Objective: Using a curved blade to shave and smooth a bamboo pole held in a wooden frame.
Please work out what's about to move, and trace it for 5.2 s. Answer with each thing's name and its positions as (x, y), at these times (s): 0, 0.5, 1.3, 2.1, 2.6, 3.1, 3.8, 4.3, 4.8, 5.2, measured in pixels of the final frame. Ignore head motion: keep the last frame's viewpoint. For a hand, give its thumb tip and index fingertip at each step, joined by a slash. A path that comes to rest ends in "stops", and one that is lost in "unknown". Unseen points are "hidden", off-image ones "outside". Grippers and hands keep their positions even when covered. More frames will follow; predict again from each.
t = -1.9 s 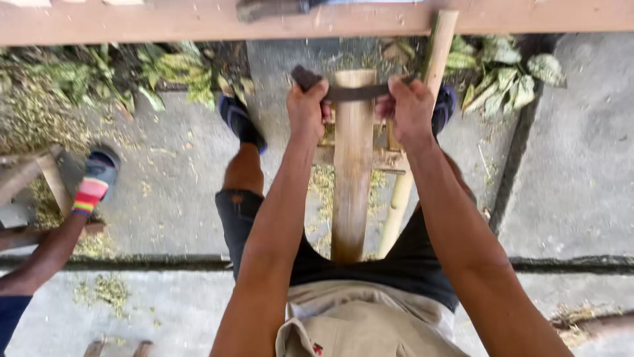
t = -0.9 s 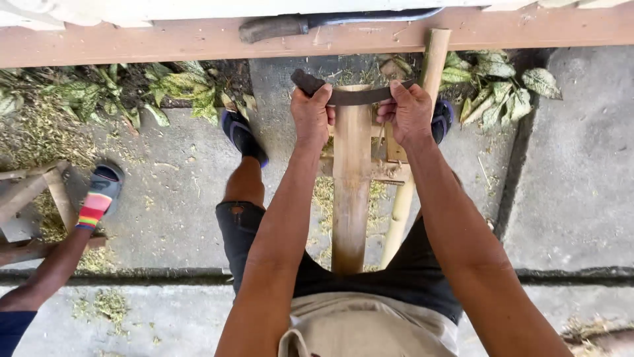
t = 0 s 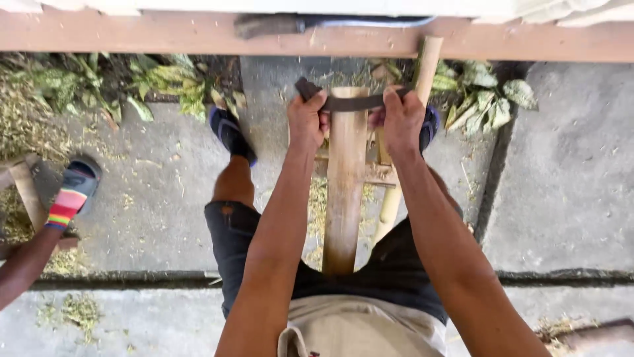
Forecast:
curved dark metal blade: (349, 103) (346, 94) (346, 82) (358, 195) (333, 184) (290, 175) (288, 178) (290, 167) (294, 161) (296, 169)
left hand: (325, 92)/(322, 91) (323, 81)/(319, 87) (323, 69)/(320, 74) (338, 209)/(338, 189) (336, 220)/(340, 225) (306, 197)/(303, 195) (302, 201)/(300, 202) (304, 194)/(304, 192) (306, 189)/(308, 184) (309, 188)/(307, 188)
right hand: (390, 89)/(385, 91) (389, 82)/(388, 91) (391, 71)/(386, 82) (393, 167)/(388, 170) (341, 208)/(342, 207) (494, 217)/(504, 201) (392, 196)/(391, 180) outside (426, 214)/(432, 195) (370, 220)/(374, 197)

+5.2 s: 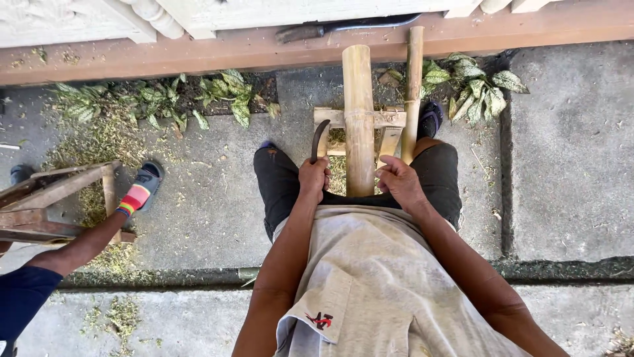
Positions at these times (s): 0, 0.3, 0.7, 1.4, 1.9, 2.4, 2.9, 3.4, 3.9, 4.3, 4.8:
curved dark metal blade: (316, 144) (316, 140) (315, 143) (311, 152) (312, 152) (314, 153) (310, 146) (307, 150) (313, 157) (321, 155) (324, 156)
left hand: (326, 158)/(325, 162) (331, 159)/(326, 160) (329, 165)/(329, 164) (323, 173)/(323, 174) (324, 174)/(324, 177) (323, 171)/(322, 173) (318, 165)/(317, 166) (317, 173)/(316, 175) (322, 185)/(320, 186) (325, 180)/(323, 183) (327, 181)/(325, 184)
right hand: (379, 173)/(381, 160) (382, 175)/(383, 162) (368, 164)/(374, 148) (346, 167)/(354, 155) (344, 171)/(364, 159) (346, 173)/(368, 163) (443, 160)/(441, 154) (441, 162)/(434, 165) (438, 151)/(428, 157) (435, 155)/(426, 160) (435, 157)/(426, 160)

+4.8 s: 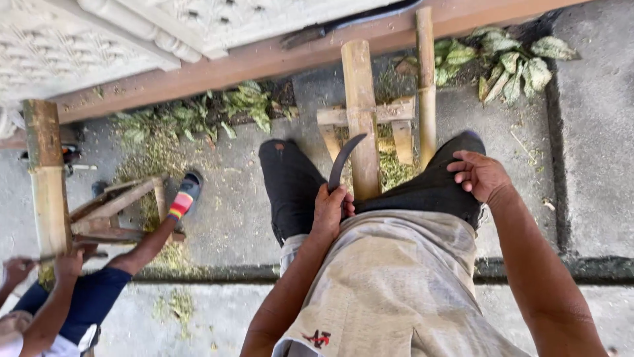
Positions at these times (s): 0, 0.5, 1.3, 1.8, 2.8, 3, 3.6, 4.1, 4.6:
curved dark metal blade: (339, 162) (337, 156) (376, 162) (378, 176) (364, 102) (363, 95) (364, 95) (366, 98) (368, 128)
left hand: (343, 187)/(342, 190) (340, 180)/(340, 181) (363, 179)/(361, 178) (363, 186)/(359, 189) (352, 108)/(348, 115) (352, 102)/(348, 105) (353, 103)/(347, 102) (354, 103)/(347, 101) (355, 132)/(350, 137)
right hand: (465, 152)/(457, 155) (474, 156)/(465, 158) (404, 159)/(407, 137) (399, 176)/(401, 168) (384, 100)/(387, 97) (382, 93)/(385, 90) (384, 93)/(388, 86) (390, 100)/(393, 95) (389, 127)/(393, 126)

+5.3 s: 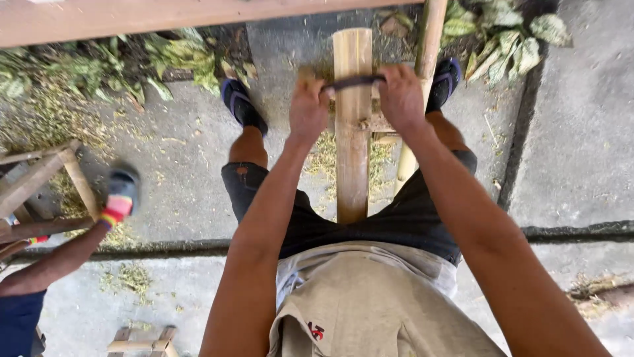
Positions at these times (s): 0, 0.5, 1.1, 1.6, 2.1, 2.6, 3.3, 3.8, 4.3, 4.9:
curved dark metal blade: (351, 81) (349, 41) (357, 89) (358, 107) (358, 117) (359, 128) (352, 106) (364, 122) (353, 106) (347, 117)
left hand: (330, 90)/(325, 88) (332, 46)/(329, 35) (337, 93)/(334, 89) (336, 116)/(331, 108) (329, 57)/(327, 54) (339, 136)/(333, 129) (334, 119)/(333, 117) (332, 122)/(328, 120) (330, 125)/(328, 125) (323, 129)/(320, 127)
right hand: (379, 82)/(379, 79) (382, 43)/(386, 33) (382, 88)/(385, 82) (384, 112)/(385, 102) unknown

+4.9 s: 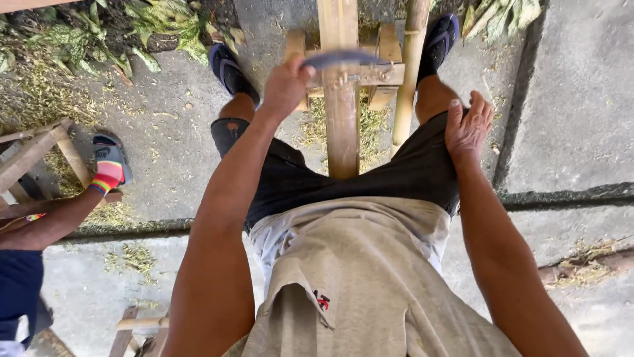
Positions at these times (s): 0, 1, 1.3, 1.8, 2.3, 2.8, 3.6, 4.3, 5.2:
curved dark metal blade: (340, 57) (346, 38) (351, 66) (344, 69) (334, 48) (355, 82) outside outside (340, 47)
left hand: (313, 70)/(310, 70) (321, 68)/(315, 69) (315, 68)/(312, 64) (314, 70)/(311, 67) (316, 80)/(311, 75) (330, 98)/(323, 90) outside outside (325, 57)/(316, 54)
right hand: (453, 101)/(474, 93) (450, 99)/(472, 91) (450, 98)/(470, 90) (448, 94)/(469, 87) (448, 90)/(466, 83) (405, 82)/(415, 60) outside outside (369, 48)/(377, 44)

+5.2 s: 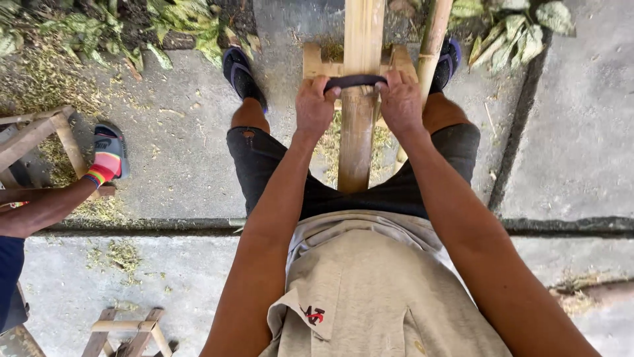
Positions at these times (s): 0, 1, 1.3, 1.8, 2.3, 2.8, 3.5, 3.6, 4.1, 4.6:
curved dark metal blade: (353, 80) (355, 22) (359, 87) (357, 25) (351, 41) (356, 80) (356, 65) (357, 36) (357, 58) (358, 85)
left hand: (339, 88)/(330, 85) (336, 29)/(332, 26) (338, 89)/(333, 83) (334, 35)/(333, 27) (331, 51)/(324, 43) (336, 84)/(329, 78) (337, 72)/(329, 66) (337, 47)/(330, 38) (337, 65)/(332, 60) (339, 86)/(332, 80)
right hand: (380, 83)/(387, 80) (388, 24)/(388, 24) (384, 85)/(389, 80) (387, 25)/(389, 22) (383, 42)/(384, 45) (384, 79)/(388, 78) (387, 69)/(388, 71) (388, 39)/(389, 45) (389, 64)/(387, 60) (387, 82)/(390, 79)

